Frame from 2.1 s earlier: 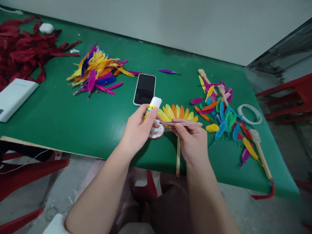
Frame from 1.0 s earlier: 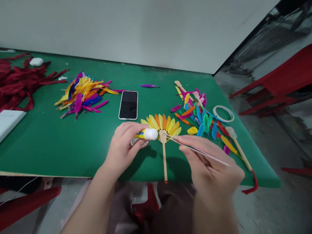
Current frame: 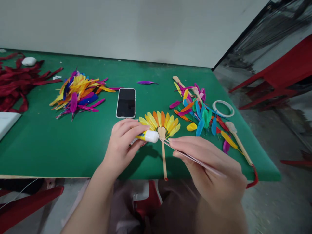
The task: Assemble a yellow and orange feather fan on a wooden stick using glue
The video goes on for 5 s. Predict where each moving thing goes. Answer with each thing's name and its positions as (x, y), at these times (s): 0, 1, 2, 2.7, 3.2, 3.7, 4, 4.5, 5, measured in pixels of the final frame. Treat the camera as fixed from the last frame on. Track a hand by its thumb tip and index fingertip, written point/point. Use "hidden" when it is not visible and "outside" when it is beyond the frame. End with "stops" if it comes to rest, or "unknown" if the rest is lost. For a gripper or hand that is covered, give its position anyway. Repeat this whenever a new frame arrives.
pink metal tweezers: (193, 159) (202, 147) stops
left hand: (145, 139)/(149, 130) (151, 145)/(151, 131) stops
right hand: (176, 152)/(170, 146) (188, 142)/(188, 138) (185, 143)/(186, 137) (186, 142)/(187, 136) (186, 141)/(185, 137) (187, 142)/(186, 136) (187, 140)/(187, 136) (186, 142)/(186, 137) (187, 143)/(187, 136)

